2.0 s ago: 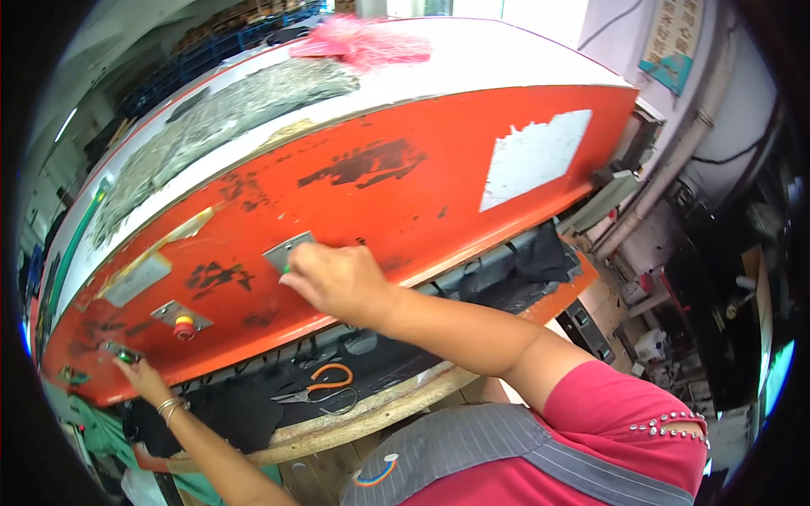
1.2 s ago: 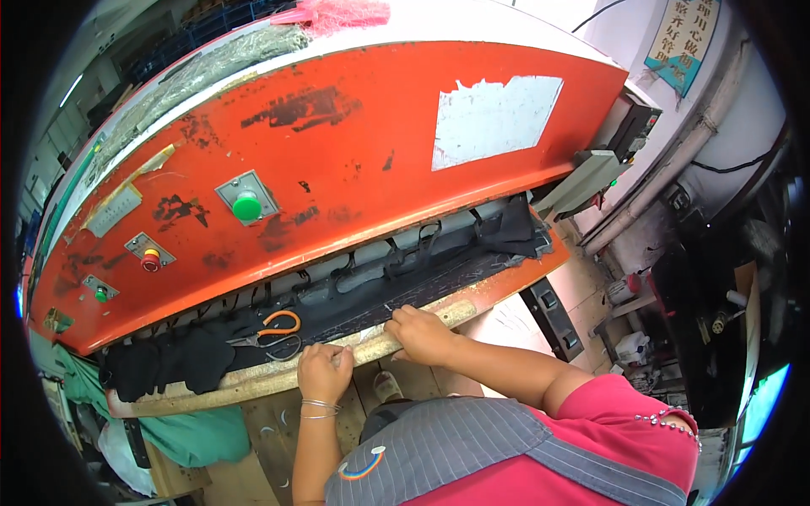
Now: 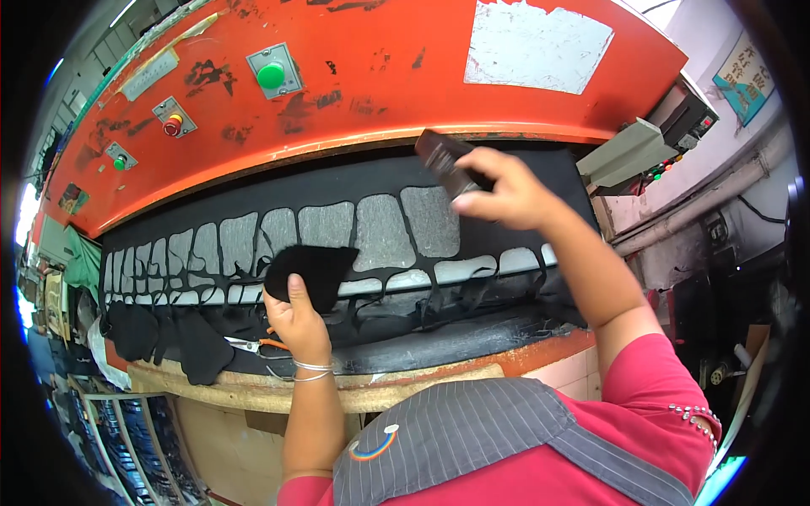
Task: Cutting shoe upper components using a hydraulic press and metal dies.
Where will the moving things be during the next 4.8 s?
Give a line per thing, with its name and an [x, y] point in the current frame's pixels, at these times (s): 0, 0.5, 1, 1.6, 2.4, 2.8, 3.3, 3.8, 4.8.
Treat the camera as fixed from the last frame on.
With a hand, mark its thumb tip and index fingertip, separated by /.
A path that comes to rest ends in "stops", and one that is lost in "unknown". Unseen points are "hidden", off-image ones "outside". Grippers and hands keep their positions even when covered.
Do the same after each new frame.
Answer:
metal cutting die: [448, 164] [493, 300] [500, 191] [489, 186] [481, 189] hidden hidden hidden [494, 203]
black cut fabric piece: [310, 275] [430, 281] [213, 348] hidden hidden hidden hidden hidden hidden
left hand: [291, 275]/[289, 263] [465, 337]/[448, 275] [194, 339]/[179, 333] [457, 242]/[450, 220] [447, 237]/[435, 206] [159, 194]/[138, 201] [171, 212]/[164, 195] [331, 251]/[326, 248] [444, 205]/[437, 204]
right hand: [458, 206]/[457, 176] [514, 275]/[478, 278] [518, 149]/[514, 149] [505, 226]/[512, 195] [505, 221]/[511, 179] [349, 161]/[355, 119] [313, 205]/[327, 189] [379, 244]/[381, 238] [471, 239]/[473, 242]

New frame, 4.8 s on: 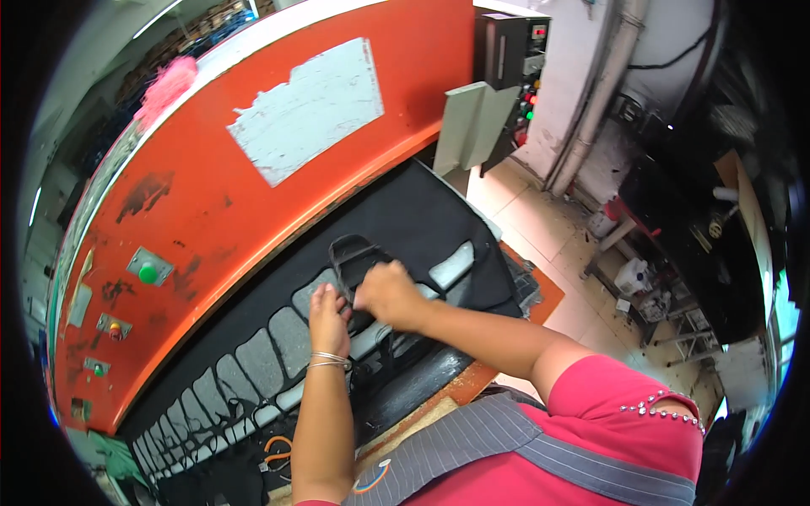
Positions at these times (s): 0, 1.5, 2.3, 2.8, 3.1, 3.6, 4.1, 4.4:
metal cutting die: [359, 263] [394, 232] [366, 213] hidden hidden hidden [378, 224] [389, 238]
left hand: [327, 285]/[329, 282] [215, 481]/[213, 488] [170, 452]/[160, 465] [86, 385]/[98, 383] [164, 369]/[167, 365] [296, 379]/[295, 391] [360, 394]/[358, 408] [395, 401]/[392, 410]
right hand: [360, 303]/[365, 303] [431, 267]/[409, 222] [329, 293]/[312, 247] [152, 306]/[149, 292] [271, 348]/[262, 325] [348, 380]/[338, 359] [386, 278]/[386, 248] [396, 285]/[394, 262]

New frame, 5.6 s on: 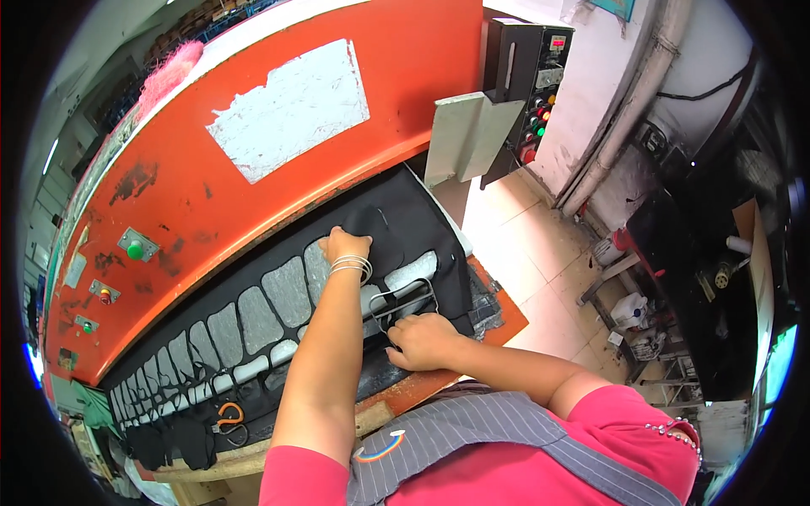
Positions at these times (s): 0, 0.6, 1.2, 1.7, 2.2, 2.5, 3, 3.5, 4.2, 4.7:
metal cutting die: [404, 306] [394, 309] [402, 311] [387, 232] [405, 218] [385, 303] [341, 376] stops
stack of black cut fabric pieces: [366, 229] [365, 237] [290, 390] [305, 449] [309, 432] [309, 426] [300, 436] [201, 410] [200, 435] [201, 434]
left hand: [371, 239]/[341, 233] [354, 241]/[336, 234] [275, 397]/[267, 377] [296, 469]/[297, 441] [297, 451]/[315, 430] [312, 434]/[303, 414] [309, 445]/[304, 436] [178, 435]/[184, 437] [205, 448]/[186, 438] [181, 438]/[191, 428]
right hand: [392, 353]/[402, 341] [385, 355]/[395, 341] [395, 336]/[390, 330] [405, 225]/[411, 220] [416, 206]/[423, 204] [386, 284]/[398, 277] [311, 452]/[261, 435] [197, 405]/[208, 405] [212, 439]/[197, 390] [210, 445]/[204, 423]

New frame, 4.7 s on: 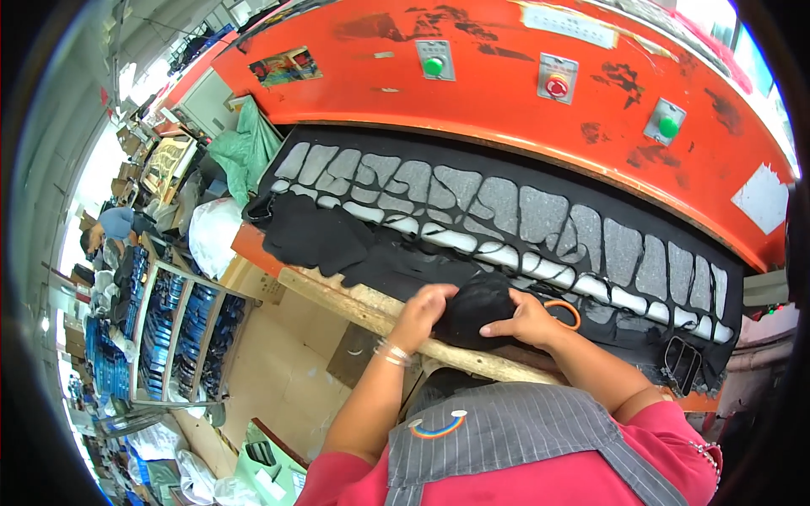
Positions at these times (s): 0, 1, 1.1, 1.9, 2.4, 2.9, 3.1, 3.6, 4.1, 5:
stack of black cut fabric pieces: [476, 311] [351, 242] [350, 244] [327, 279] [329, 257] [339, 236] [346, 234] [326, 198] [435, 322] [353, 429]
pile of black fabric cutouts: [316, 235] [307, 226] [305, 225] [291, 243] hidden hidden hidden hidden hidden hidden
left hand: [444, 297]/[452, 290] [308, 219]/[298, 219] [309, 218]/[301, 216] [307, 267]/[307, 243] [316, 256]/[333, 236] [325, 270]/[328, 216] [337, 271]/[333, 216] [425, 260]/[462, 211] [461, 318]/[517, 308] [325, 403]/[380, 421]
right hand: [483, 334]/[480, 300] [345, 238]/[356, 224] [345, 238]/[356, 223] [331, 305]/[330, 275] [329, 284]/[339, 221] [331, 273]/[388, 213] [328, 278]/[376, 219] [299, 217]/[332, 181] [483, 304]/[499, 278] [313, 416]/[386, 473]

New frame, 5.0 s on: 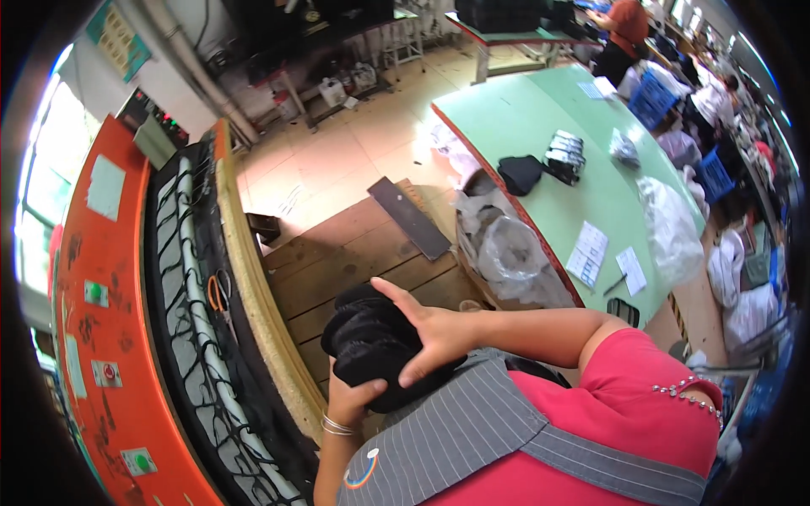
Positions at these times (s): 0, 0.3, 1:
stack of black cut fabric pieces: [380, 345] [439, 331] [474, 276]
left hand: [386, 388]/[365, 334] [440, 382]/[432, 332] [442, 282]/[454, 284]
right hand: [409, 384]/[379, 277] [471, 370]/[469, 270] [512, 243]/[497, 232]

